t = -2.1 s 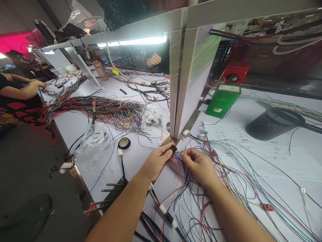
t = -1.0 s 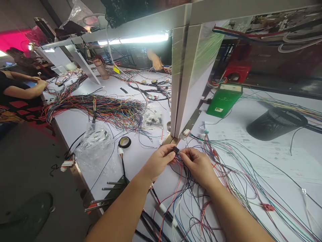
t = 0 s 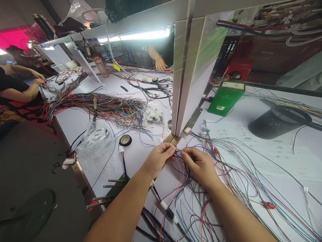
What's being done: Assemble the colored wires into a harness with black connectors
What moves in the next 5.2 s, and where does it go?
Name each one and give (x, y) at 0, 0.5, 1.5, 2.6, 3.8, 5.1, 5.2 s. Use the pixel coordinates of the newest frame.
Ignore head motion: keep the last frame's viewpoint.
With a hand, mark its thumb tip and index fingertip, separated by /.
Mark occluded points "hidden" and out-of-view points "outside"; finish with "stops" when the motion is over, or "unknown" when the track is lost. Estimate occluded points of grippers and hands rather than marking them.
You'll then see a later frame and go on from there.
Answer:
left hand: (175, 148)/(176, 151) (174, 148)/(176, 143) (177, 151)/(178, 144) (170, 147)/(175, 143) (173, 147)/(178, 143) unknown
right hand: (183, 154)/(181, 155) (184, 154)/(186, 159) (184, 151)/(186, 159) (181, 157)/(185, 166) (183, 156)/(185, 158) unknown

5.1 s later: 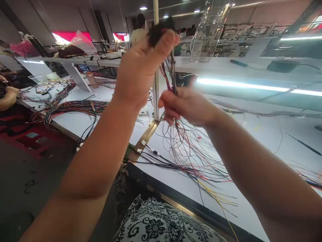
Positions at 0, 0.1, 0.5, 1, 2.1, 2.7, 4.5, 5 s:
colored wire harness with black connector: (169, 71) (164, 72) (163, 96) (139, 125) (196, 178) (195, 173) (194, 179) (192, 169)
long yellow wire: (217, 200) (217, 200) (217, 200) (217, 200) (232, 197) (230, 182) hidden hidden
left hand: (169, 37)/(176, 39) (166, 31)/(172, 36) (148, 45)/(153, 53) (112, 96)/(118, 100) (199, 184)/(200, 184) (199, 178)/(200, 180) (189, 186)/(189, 186) (196, 177)/(197, 173)
right hand: (161, 94)/(159, 110) (165, 111)/(165, 123) (184, 150)/(181, 149) (209, 169)/(196, 155) (217, 196)/(216, 198) (217, 189)/(217, 194) unknown

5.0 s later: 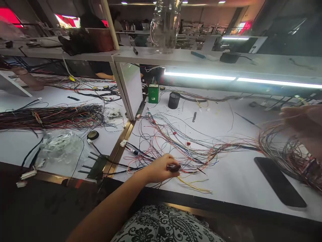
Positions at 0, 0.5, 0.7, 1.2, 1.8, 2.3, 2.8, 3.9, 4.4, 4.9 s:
colored wire harness with black connector: (173, 167) (115, 155) (100, 173) (108, 169) (110, 168) (111, 169) (110, 170) (93, 131) (94, 131) (24, 117)
long yellow wire: hidden (136, 139) (95, 167) (99, 164) (106, 160) (107, 163) (110, 163) hidden hidden hidden
left hand: (178, 174)/(178, 169) (111, 151)/(107, 140) (90, 167)/(95, 166) (89, 160)/(103, 164) (89, 160)/(106, 164) (92, 160)/(109, 164) (95, 159)/(112, 165) outside/(4, 80) unknown

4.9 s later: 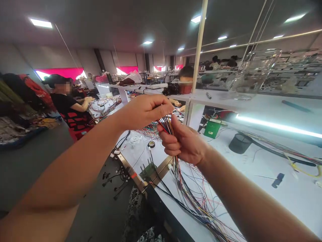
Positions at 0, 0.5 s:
colored wire harness with black connector: (170, 133) (176, 127)
left hand: (174, 110)/(171, 116) (173, 102)/(177, 113)
right hand: (170, 115)/(159, 132) (180, 130)/(178, 138)

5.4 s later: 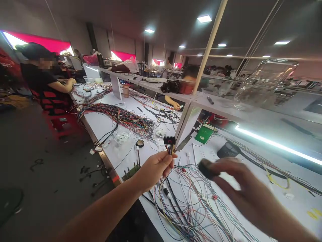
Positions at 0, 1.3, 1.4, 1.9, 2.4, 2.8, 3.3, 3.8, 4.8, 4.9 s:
colored wire harness with black connector: (170, 151) (170, 153) (166, 151) (161, 156) (141, 163) (129, 165) (135, 169) (117, 154) (137, 156) (133, 157)
black tape roll: (207, 169) (178, 150) (174, 150) (151, 151) (129, 174) (115, 170) (108, 176) (112, 185) (139, 184) (164, 182)
left hand: (173, 156)/(176, 162) (171, 157)/(179, 157) (168, 156)/(175, 154) (163, 162)/(170, 156) (139, 171)/(138, 145) (119, 153)/(127, 155) (113, 151)/(121, 154) (121, 154)/(131, 154) (133, 150)/(145, 152) (130, 151)/(143, 158)
right hand: (214, 180)/(209, 169) (176, 153)/(178, 152) (174, 153)/(171, 153) (162, 160)/(159, 159) (147, 165)/(143, 165) (138, 177)/(134, 180) (168, 203)/(164, 206) (131, 181)/(113, 158) (152, 182)/(141, 173) (160, 172)/(155, 164)

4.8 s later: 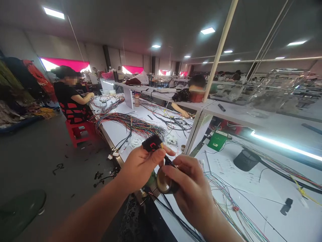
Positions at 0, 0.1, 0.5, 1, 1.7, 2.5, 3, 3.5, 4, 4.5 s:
colored wire harness with black connector: (164, 156) (162, 156) (166, 157) (166, 151) (168, 153) (170, 154) (176, 158) (179, 155) (177, 152) (179, 152)
black tape roll: (168, 179) (188, 179) (168, 174) (179, 177) (166, 174) (172, 183) (193, 171) (182, 178) (185, 181) (183, 185)
left hand: (162, 150)/(170, 154) (161, 151)/(169, 157) (157, 145)/(167, 143) (172, 154)/(177, 159) (170, 153)/(174, 162) (172, 152)/(175, 157) (166, 144)/(171, 148) (186, 164)/(191, 169) (183, 158)/(185, 163) (185, 156)/(186, 160)
right hand: (177, 180)/(169, 170) (183, 171)/(179, 163) (182, 171)/(175, 160) (180, 172)/(176, 165) (180, 175)/(176, 169) (184, 181)/(183, 167) (193, 169)/(190, 168) (182, 182)/(180, 178) (192, 183)/(187, 172) (195, 186)/(189, 173)

